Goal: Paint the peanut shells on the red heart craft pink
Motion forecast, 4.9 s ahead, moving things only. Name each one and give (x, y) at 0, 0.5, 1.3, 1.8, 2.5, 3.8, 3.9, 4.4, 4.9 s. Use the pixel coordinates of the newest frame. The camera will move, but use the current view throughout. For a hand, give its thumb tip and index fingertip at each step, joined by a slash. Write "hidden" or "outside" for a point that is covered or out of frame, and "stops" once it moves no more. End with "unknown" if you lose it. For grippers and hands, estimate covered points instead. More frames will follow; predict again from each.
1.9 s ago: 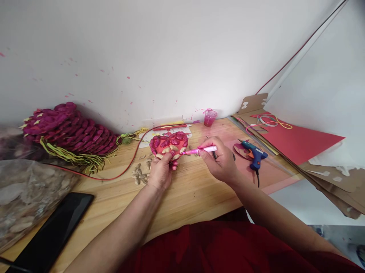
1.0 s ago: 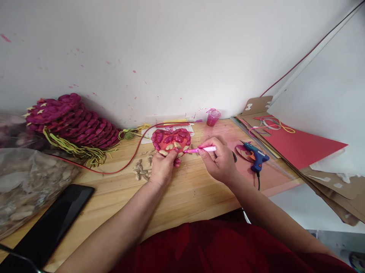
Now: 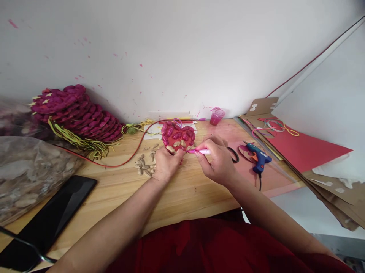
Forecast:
pink and white paintbrush: (198, 152) (193, 150) (201, 142) (205, 142) (207, 139) (221, 108) (225, 106) (209, 144) (201, 148)
left hand: (182, 150)/(180, 157) (183, 152)/(180, 158) (183, 150)/(180, 156) (182, 149)/(180, 155) (181, 147)/(178, 155) (179, 143)/(178, 151) (179, 144)/(178, 150) (180, 146)/(178, 152) (180, 147)/(177, 154)
right hand: (197, 151)/(197, 152) (193, 151)/(193, 153) (201, 141)/(202, 142) (204, 140)/(205, 141) (208, 137)/(209, 138) (221, 107)/(223, 110) (226, 103)/(226, 106) (209, 142)/(210, 142) (200, 148)/(199, 148)

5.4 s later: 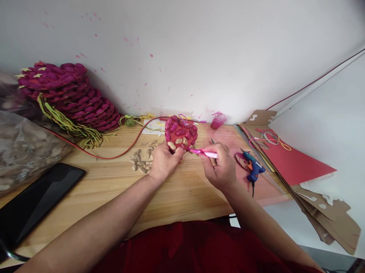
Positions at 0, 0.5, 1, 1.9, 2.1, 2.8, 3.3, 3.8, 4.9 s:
pink and white paintbrush: (202, 152) (202, 152) (202, 152) (202, 152) (205, 150) (206, 151) (201, 153) (203, 148) (208, 147)
left hand: (180, 147)/(177, 154) (181, 148)/(178, 154) (180, 146)/(176, 152) (181, 148)/(178, 154) (181, 147)/(178, 152) (181, 144)/(177, 147) (182, 148)/(179, 153) (182, 150)/(179, 157) (183, 146)/(179, 147)
right hand: (201, 152)/(201, 152) (200, 152)/(200, 153) (202, 152)/(203, 153) (202, 152)/(202, 152) (205, 149)/(205, 149) (206, 150)/(206, 149) (199, 152)/(199, 153) (201, 147)/(201, 148) (208, 146)/(209, 146)

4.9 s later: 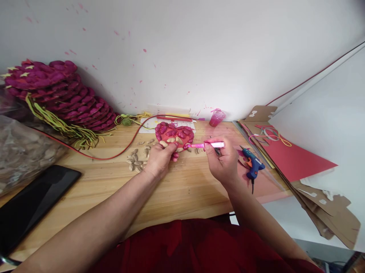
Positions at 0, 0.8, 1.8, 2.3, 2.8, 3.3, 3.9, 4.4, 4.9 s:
pink and white paintbrush: (206, 145) (204, 147) (209, 144) (209, 144) (208, 146) (209, 145) (209, 145) (201, 152) (202, 152)
left hand: (180, 144)/(176, 145) (180, 145)/(176, 146) (178, 145)/(175, 145) (180, 145)/(176, 146) (181, 146)/(177, 148) (182, 148)/(178, 155) (181, 149)/(178, 155) (181, 146)/(177, 150) (182, 145)/(177, 148)
right hand: (206, 144)/(207, 144) (205, 145)/(206, 144) (212, 142)/(212, 141) (211, 145)/(211, 144) (210, 144)/(210, 144) (210, 143)/(210, 144) (209, 144)/(209, 144) (199, 152)/(199, 152) (201, 152)/(201, 151)

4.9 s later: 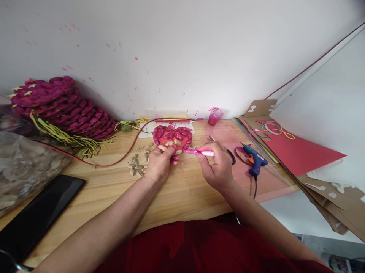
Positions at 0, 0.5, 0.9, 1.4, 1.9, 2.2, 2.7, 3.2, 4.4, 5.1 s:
pink and white paintbrush: (199, 152) (199, 151) (198, 151) (200, 151) (208, 143) (208, 143) (207, 144) (207, 145) (210, 143) (214, 142)
left hand: (179, 147)/(175, 150) (180, 149)/(176, 154) (180, 148)/(176, 154) (179, 148)/(176, 151) (181, 149)/(176, 156) (181, 150)/(178, 158) (181, 150)/(179, 160) (181, 150)/(179, 159) (183, 147)/(176, 152) (183, 146)/(175, 149)
right hand: (199, 153)/(198, 152) (198, 150)/(197, 150) (198, 150)/(197, 151) (201, 151)/(201, 151) (207, 142)/(209, 143) (207, 142)/(207, 142) (206, 144)/(206, 144) (207, 144)/(206, 144) (210, 142)/(210, 141) (214, 140)/(214, 140)

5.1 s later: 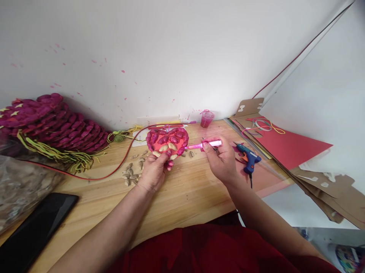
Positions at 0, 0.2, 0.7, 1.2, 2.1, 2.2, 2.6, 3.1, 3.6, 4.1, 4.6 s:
pink and white paintbrush: (204, 145) (204, 143) (204, 144) (202, 147) (202, 145) (203, 146) (200, 149) (198, 152) (202, 149) (203, 148) (200, 154)
right hand: (204, 143)/(204, 143) (204, 142)/(205, 142) (205, 141)/(205, 142) (204, 143)/(204, 143) (203, 143)/(204, 143) (203, 145)/(203, 145) (200, 148)/(200, 148) (198, 150)/(198, 151) (203, 148)/(203, 148) (203, 149)/(202, 149) (199, 153)/(198, 153)

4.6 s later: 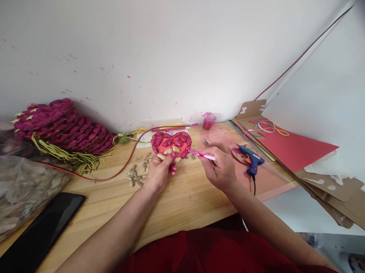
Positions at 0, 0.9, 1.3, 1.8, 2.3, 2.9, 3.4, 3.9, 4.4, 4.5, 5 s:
red heart craft with peanut shells: (171, 145) (177, 146) (178, 146) (175, 144) (173, 144) (174, 145) (176, 144) (177, 146) stops
pink and white paintbrush: (202, 155) (200, 149) (200, 148) (199, 150) (218, 110) (210, 114) (215, 116) (193, 148) stops
right hand: (201, 155)/(201, 155) (200, 148)/(200, 148) (201, 148)/(201, 147) (200, 149)/(201, 149) (221, 105)/(220, 108) (209, 114)/(210, 116) (216, 110)/(213, 116) (194, 147)/(194, 147) stops

